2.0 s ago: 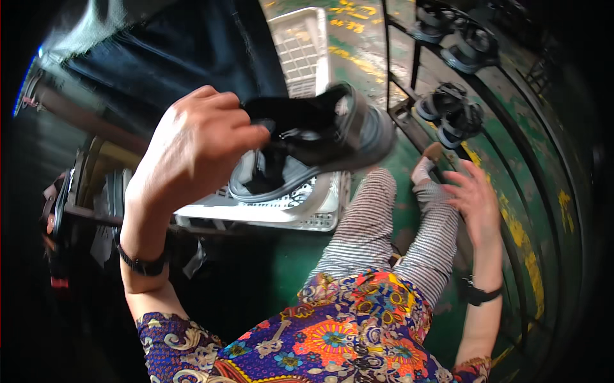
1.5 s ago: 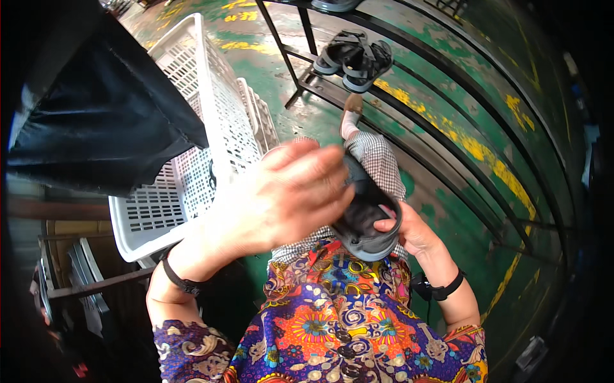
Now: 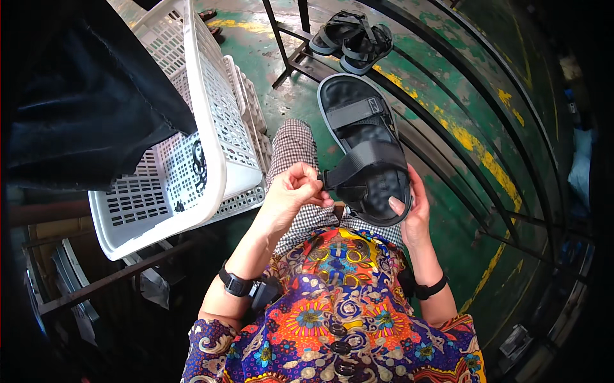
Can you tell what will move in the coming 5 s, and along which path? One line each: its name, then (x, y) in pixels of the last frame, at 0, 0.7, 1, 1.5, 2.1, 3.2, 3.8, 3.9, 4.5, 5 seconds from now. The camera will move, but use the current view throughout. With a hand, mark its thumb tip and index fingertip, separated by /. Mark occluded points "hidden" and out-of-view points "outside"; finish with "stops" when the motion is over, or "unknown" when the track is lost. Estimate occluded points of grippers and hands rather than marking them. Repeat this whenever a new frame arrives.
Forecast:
black and grey strap sandal: (366, 148) (383, 146) (388, 146) (367, 155) (420, 145) (434, 146) (536, 114) (545, 112) hidden hidden
left hand: (319, 181)/(316, 181) (286, 176)/(290, 174) (297, 173)/(302, 163) (335, 174)/(345, 165) (308, 165)/(315, 157) (304, 183)/(310, 180) (302, 170)/(309, 168) (303, 171)/(309, 167) (303, 161)/(309, 158) (301, 161)/(309, 160)
right hand: (390, 202)/(401, 164) (403, 191)/(408, 163) (407, 194)/(420, 167) (398, 198)/(410, 166) (425, 197)/(409, 175) (420, 186)/(400, 189) (528, 173)/(524, 151) (537, 172)/(534, 148) unknown

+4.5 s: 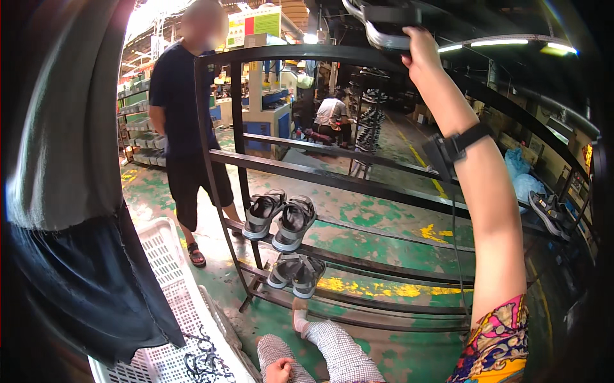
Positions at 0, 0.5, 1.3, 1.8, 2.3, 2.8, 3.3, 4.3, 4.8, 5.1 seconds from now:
black and grey strap sandal: (382, 19) (354, 33) hidden hidden hidden hidden hidden hidden hidden hidden
left hand: (287, 363)/(291, 360) (285, 364)/(291, 362) (297, 356)/(299, 354) (298, 354)/(303, 355) (295, 353)/(298, 354) (293, 356)/(296, 356) (287, 346)/(290, 344) (160, 312)/(162, 310) (171, 358)/(169, 354) (164, 358)/(160, 358)
right hand: (403, 27)/(405, 28) (373, 22)/(381, 32) (275, 376)/(266, 371) outside outside outside outside (309, 345)/(304, 338) (335, 355)/(329, 349) (337, 354)/(331, 348)

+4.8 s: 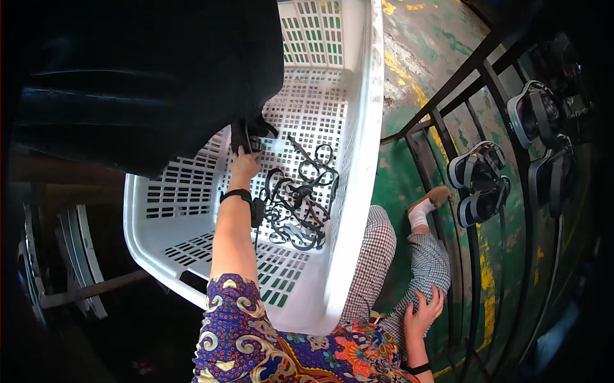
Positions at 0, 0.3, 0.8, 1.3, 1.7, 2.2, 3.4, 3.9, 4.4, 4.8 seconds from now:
black and grey strap sandal: (248, 132) (244, 140) (216, 185) (270, 337) (388, 353) (391, 354) (402, 336) (401, 335) (437, 302) (440, 300)
left hand: (255, 160)/(256, 152) (246, 156)/(241, 153) (176, 170)/(180, 167) (159, 361)/(170, 348) outside (390, 325)/(393, 328) (405, 319)/(407, 319) (400, 316)/(407, 315) (276, 206)/(285, 200) (316, 218)/(311, 219)
right hand: (413, 304)/(418, 295) (416, 306)/(419, 297) (421, 298)/(425, 290) (420, 350)/(416, 339) (421, 371)/(422, 361) (462, 374)/(468, 371) (412, 368)/(429, 346) (415, 366)/(431, 348) (434, 340)/(447, 325) (436, 333)/(447, 324)

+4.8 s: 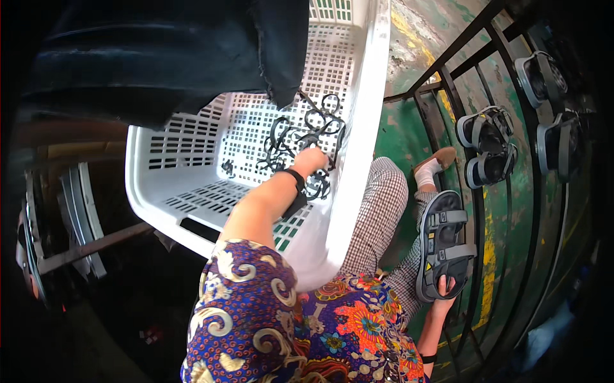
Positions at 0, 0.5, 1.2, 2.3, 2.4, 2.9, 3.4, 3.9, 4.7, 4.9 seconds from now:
black and grey strap sandal: (444, 246) (436, 243) (440, 246) (425, 277) (427, 279) (425, 279) (426, 279) (424, 280) stops
small metal thread snips: hidden (310, 150) (310, 156) (423, 262) (425, 261) (423, 257) (424, 258) (421, 254) stops
left hand: (325, 159)/(319, 161) (323, 166)/(316, 170) (300, 159)/(308, 154) (400, 269)/(413, 261) (405, 269)/(413, 260) (406, 266)/(410, 256) (408, 267)/(411, 257) (400, 264)/(407, 253) (395, 262)/(399, 259) (401, 263)/(400, 259)
right hand: (442, 278)/(451, 271) (435, 277)/(445, 268) (437, 279)/(446, 269) (427, 306)/(444, 295) (428, 307)/(446, 297) (425, 308)/(444, 300) (427, 307)/(444, 298) (423, 308)/(442, 298) (423, 308)/(438, 302) (424, 310)/(438, 303)

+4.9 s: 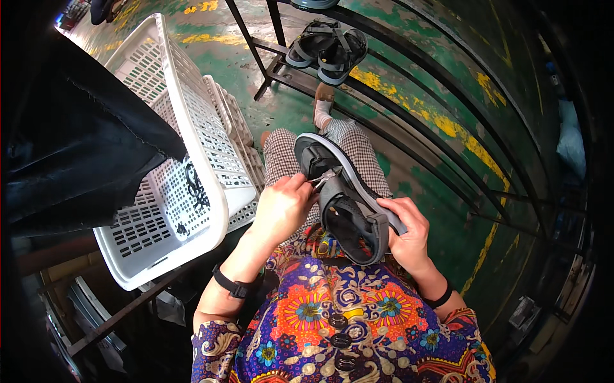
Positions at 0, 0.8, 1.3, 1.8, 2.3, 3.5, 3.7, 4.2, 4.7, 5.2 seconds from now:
black and grey strap sandal: (345, 197) (371, 169) (427, 140) (417, 138) (334, 131) (297, 82) stops
black and grey strap sandal: hidden hidden hidden hidden hidden (164, 170) (164, 170) (170, 175) (143, 205) (218, 201)
small metal thread snips: (321, 179) (300, 189) (297, 198) (304, 202) (182, 197) (217, 203) hidden hidden hidden hidden
left hand: (311, 197)/(304, 195) (310, 197)/(308, 195) (302, 209)/(301, 204) (304, 219)/(298, 209) (196, 207)/(201, 203) (216, 209)/(215, 214) (198, 189)/(198, 190) (167, 183)/(168, 183) (124, 212)/(127, 203) (153, 236)/(149, 231)
right hand: (381, 219)/(383, 200) (407, 202)/(409, 183) (407, 187)/(395, 167) (400, 188)/(387, 169) (354, 149)/(350, 147) (325, 108)/(331, 104) (321, 108)/(325, 107) (302, 104)/(302, 103) (268, 105)/(261, 100) (313, 85)/(271, 108)

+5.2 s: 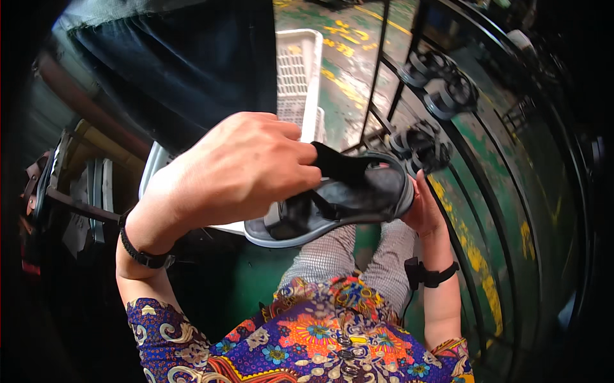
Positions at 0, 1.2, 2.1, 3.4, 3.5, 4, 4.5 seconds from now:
black and grey strap sandal: (331, 201) (394, 242) (415, 238) (462, 261) (463, 264) (458, 261) (449, 221)
left hand: (282, 185)/(288, 180) (363, 262)/(358, 267) (345, 248)/(338, 253) (352, 260)/(361, 257) (353, 262)/(362, 260) (357, 265)/(364, 263) (338, 264)/(346, 260)
right hand: (419, 169)/(381, 168) (408, 286)/(425, 266) (422, 282)/(438, 267) (419, 295)/(422, 271) (418, 297)/(423, 272) (413, 297)/(414, 274) (430, 249)/(427, 247)

